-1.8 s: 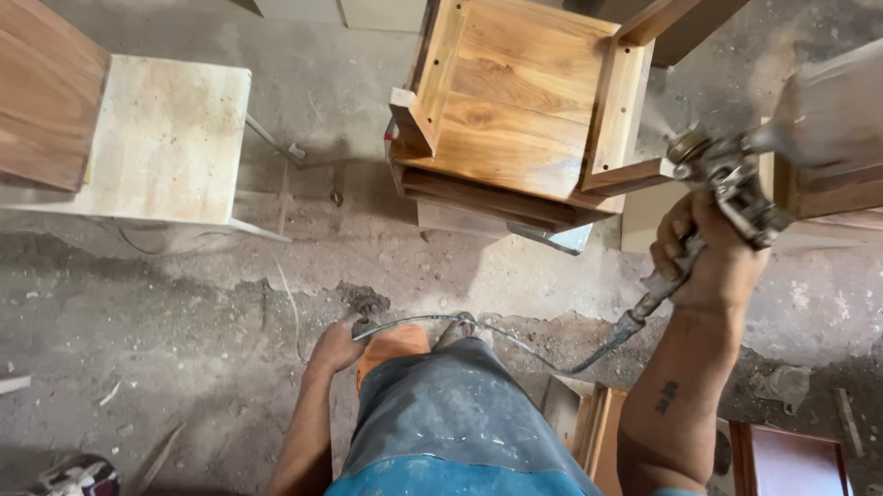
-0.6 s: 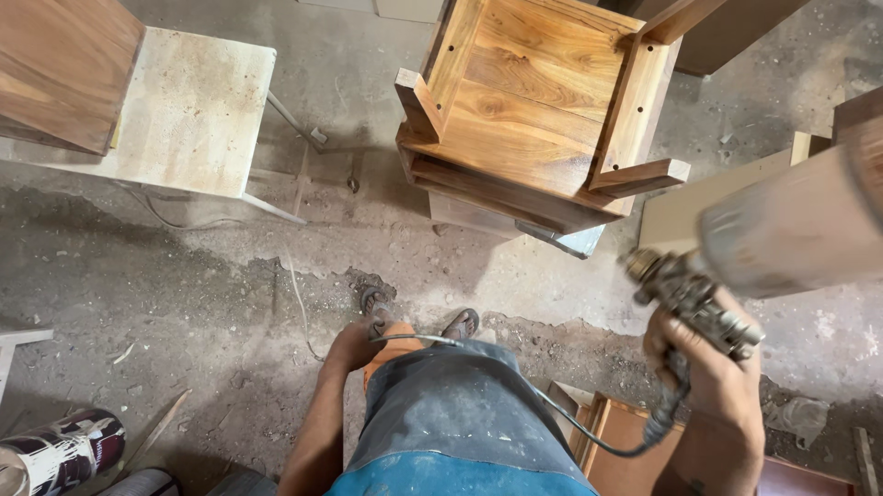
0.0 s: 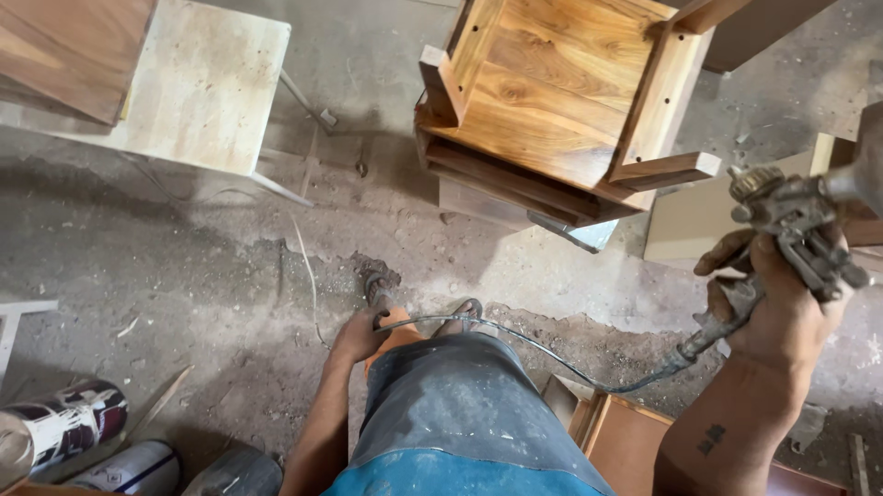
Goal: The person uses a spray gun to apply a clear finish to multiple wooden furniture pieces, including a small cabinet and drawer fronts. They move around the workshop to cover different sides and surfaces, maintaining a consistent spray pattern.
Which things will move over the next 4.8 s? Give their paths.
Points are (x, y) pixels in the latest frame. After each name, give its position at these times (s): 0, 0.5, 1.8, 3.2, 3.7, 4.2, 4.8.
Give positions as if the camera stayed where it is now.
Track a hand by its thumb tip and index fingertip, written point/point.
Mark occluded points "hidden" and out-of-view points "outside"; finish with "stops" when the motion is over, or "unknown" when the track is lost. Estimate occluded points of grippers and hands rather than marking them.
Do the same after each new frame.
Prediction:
spray gun with paint cup: (792, 209) (653, 317) outside (500, 383) (592, 418) (520, 320) (505, 296)
thin air hose: (510, 331) (474, 360) (425, 350) (425, 385) (420, 399) (386, 315) (377, 290)
left hand: (392, 329)/(388, 310) (376, 313)/(379, 296) (353, 279)/(367, 265) (348, 302)/(365, 286) (337, 304)/(351, 288) (308, 286)/(316, 270) (286, 275)/(293, 268)
right hand: (761, 242)/(776, 215) (633, 347)/(633, 333) outside (473, 407)/(484, 392) (556, 420)/(575, 410) (490, 325)/(503, 320) (477, 298)/(481, 300)

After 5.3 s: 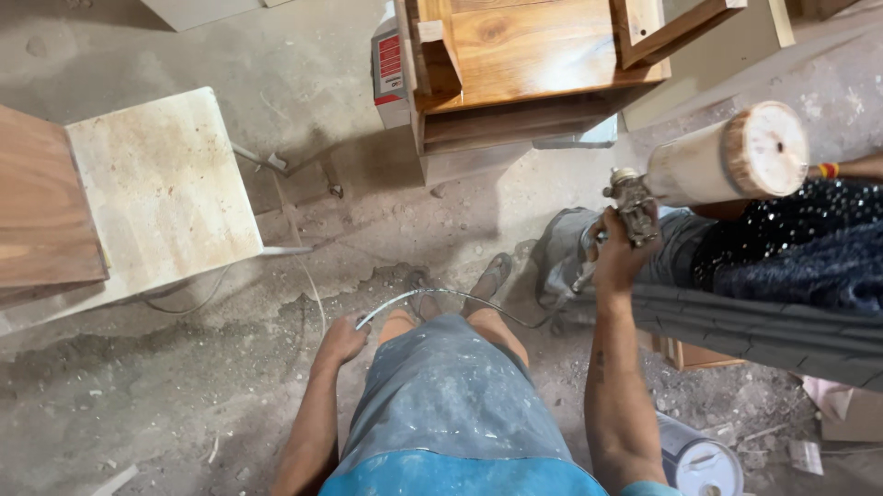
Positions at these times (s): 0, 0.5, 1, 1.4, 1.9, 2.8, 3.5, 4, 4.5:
spray gun with paint cup: (637, 200) (619, 202) (574, 202) (678, 172) (584, 250) (578, 280) (694, 283) (628, 197) (619, 213)
thin air hose: (455, 292) (468, 299) (479, 314) (503, 332) (484, 320) (469, 316) (501, 316) (493, 313) (504, 322)
left hand: (369, 325)/(370, 318) (367, 322)/(367, 313) (376, 318)/(378, 308) (381, 326)/(382, 315) (378, 319)/(380, 307) (377, 319)/(376, 311) (417, 329)/(411, 321) (430, 363)/(424, 358) (443, 379)/(439, 372)
right hand: (608, 210)/(616, 204) (592, 214)/(593, 215) (560, 230)/(561, 212) (649, 192)/(652, 174) (567, 264)/(568, 249) (564, 295)/(565, 287) (674, 298)/(684, 279) (617, 216)/(615, 220) (617, 236)/(609, 224)

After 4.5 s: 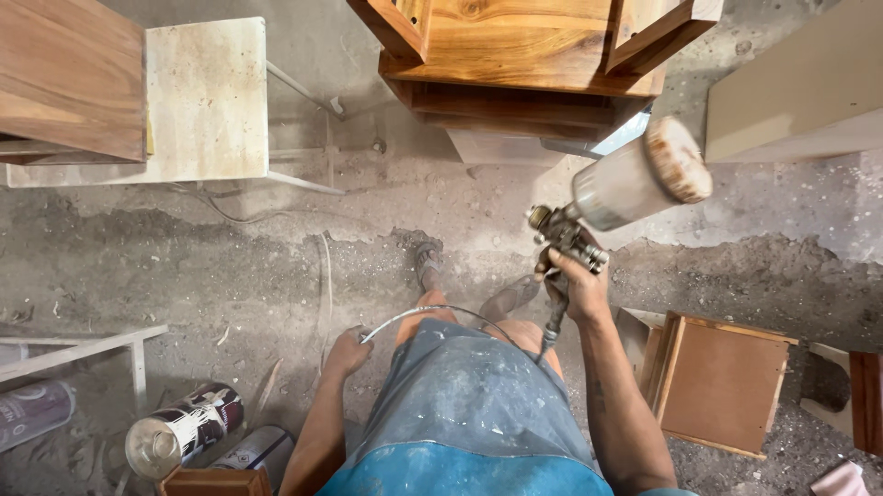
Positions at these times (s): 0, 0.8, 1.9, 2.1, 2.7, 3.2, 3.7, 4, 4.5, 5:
spray gun with paint cup: (566, 230) (585, 244) (617, 318) (585, 300) (453, 256) (451, 248) (441, 245) (433, 269) (437, 262) (423, 286)
thin air hose: (455, 309) (461, 310) (482, 295) (456, 280) (351, 198) (320, 168) (321, 187) (330, 179) (332, 193) (336, 203)
left hand: (375, 338)/(377, 331) (384, 343)/(385, 336) (403, 303)/(403, 297) (380, 280)/(381, 272) (283, 197)/(280, 198) (251, 179)/(258, 186) (260, 179)/(263, 186) (263, 182)/(268, 190) stops
right hand: (555, 253)/(553, 239) (570, 265)/(576, 243) (590, 323)/(587, 318) (550, 312)/(554, 312) (436, 261)/(443, 257) (436, 251)/(431, 230) (435, 243)/(439, 230) (420, 265)/(429, 250) (423, 261)/(429, 248) (414, 278)/(423, 271)

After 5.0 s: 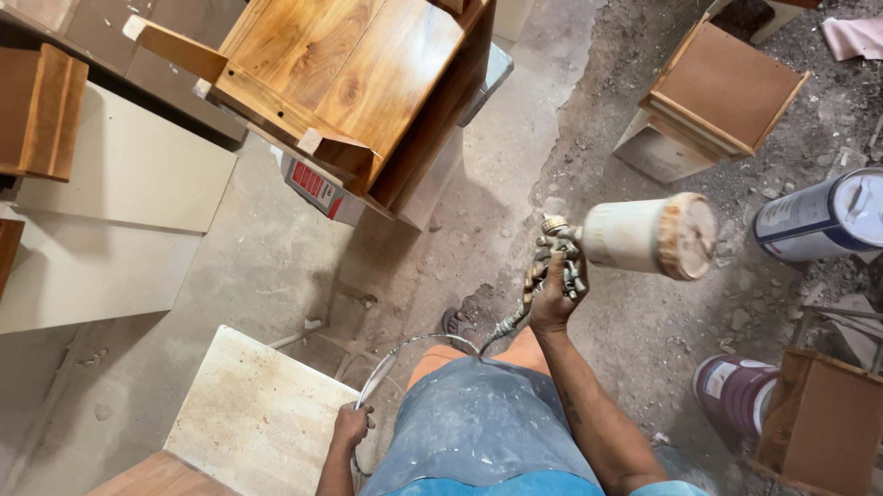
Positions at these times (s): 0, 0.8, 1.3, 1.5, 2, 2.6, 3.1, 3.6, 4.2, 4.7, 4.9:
spray gun with paint cup: (568, 248) (530, 232) (572, 235) (539, 215) (522, 163) (612, 150) (749, 34) (636, 27) outside outside outside
thin air hose: (421, 338) (410, 333) (430, 335) (422, 333) (440, 339) (479, 317) (548, 262) (591, 217) (535, 207) (512, 212) (518, 192)
left hand: (372, 397)/(380, 403) (371, 393)/(376, 401) (379, 387)/(383, 392) (377, 388)/(383, 392) (384, 390)/(389, 390) (438, 353)/(437, 365) (495, 308)/(495, 308) (499, 296)/(494, 291) (473, 322)/(472, 320) (481, 296)/(479, 293) (508, 288)/(504, 284)
right hand: (558, 252)/(551, 244) (518, 237)/(515, 236) (558, 245)/(564, 234) (520, 227)/(530, 212) (498, 184)/(509, 158) (597, 169)/(597, 143) (722, 69)/(724, 42) (646, 44)/(629, 62) outside outside outside

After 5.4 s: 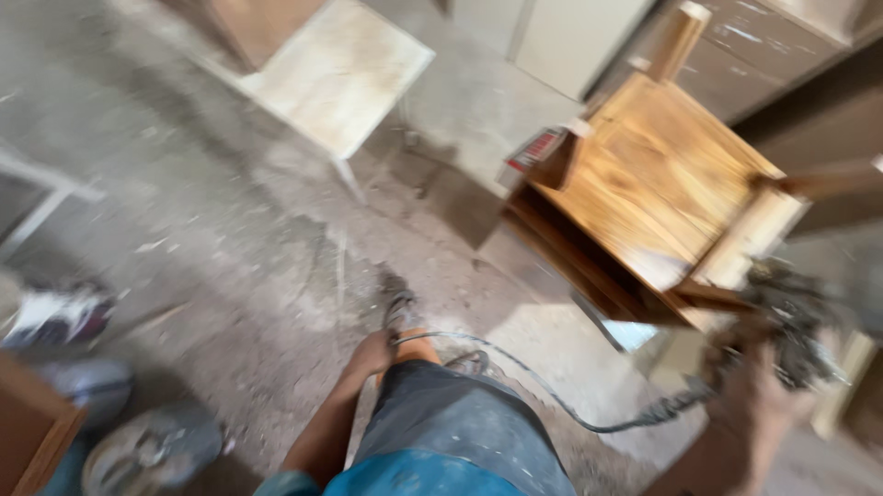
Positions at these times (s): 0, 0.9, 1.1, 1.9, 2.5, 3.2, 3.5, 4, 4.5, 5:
spray gun with paint cup: (786, 310) (793, 378) (755, 441) outside (763, 350) (694, 451) outside outside outside (820, 280)
thin air hose: (521, 366) (502, 390) (508, 446) (528, 430) (498, 426) (477, 457) (464, 489) outside (556, 444) (525, 390)
left hand: (400, 339)/(404, 331) (400, 317)/(404, 318) (420, 327)/(427, 327) (427, 326)/(433, 326) (418, 324)/(424, 325) (411, 330)/(419, 331) (418, 338)/(428, 340) (452, 347)/(465, 349) (449, 349)/(456, 347) (431, 319)/(437, 317)
right hand: (762, 315)/(757, 327) (769, 389)/(762, 382) (744, 458)/(741, 440) (871, 363)/(861, 375) (729, 365)/(742, 353) (658, 456)/(669, 447) outside outside (879, 285)/outside (803, 274)/(860, 254)

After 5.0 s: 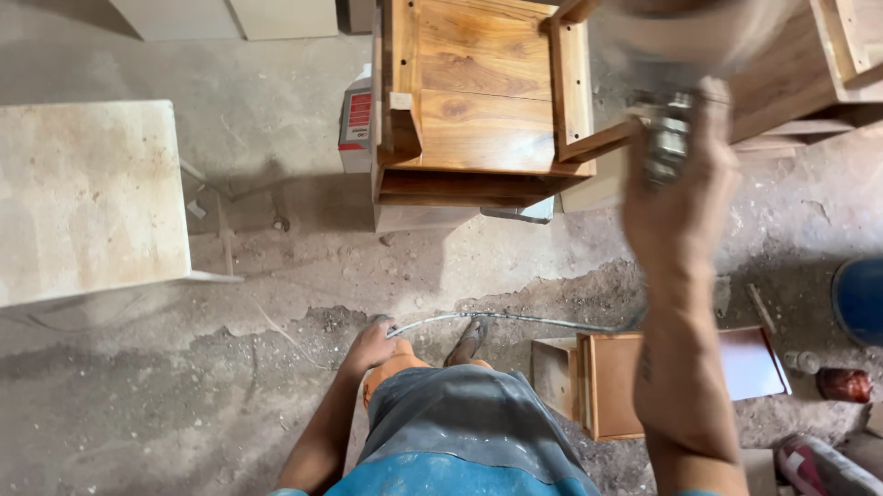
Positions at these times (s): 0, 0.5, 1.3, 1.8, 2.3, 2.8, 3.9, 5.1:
spray gun with paint cup: (668, 110) (552, 90) (792, 172) outside (841, 169) (823, 99) (829, 58) (811, 50)
thin air hose: (510, 317) (479, 319) (529, 338) (576, 309) (610, 305) (627, 245) (681, 190) (669, 194)
left hand: (399, 335)/(401, 327) (386, 338)/(386, 340) (403, 327)/(405, 325) (472, 324)/(465, 322) (513, 305)/(509, 302) (535, 257)/(529, 255) (617, 260)/(603, 251) (618, 260)/(600, 259)
right hand: (653, 112)/(681, 74) (534, 123)/(570, 62) (775, 172)/(765, 172) outside/(850, 177) (856, 179)/(823, 170) (838, 108)/(805, 112) (852, 64)/(821, 78) (840, 56)/(797, 71)

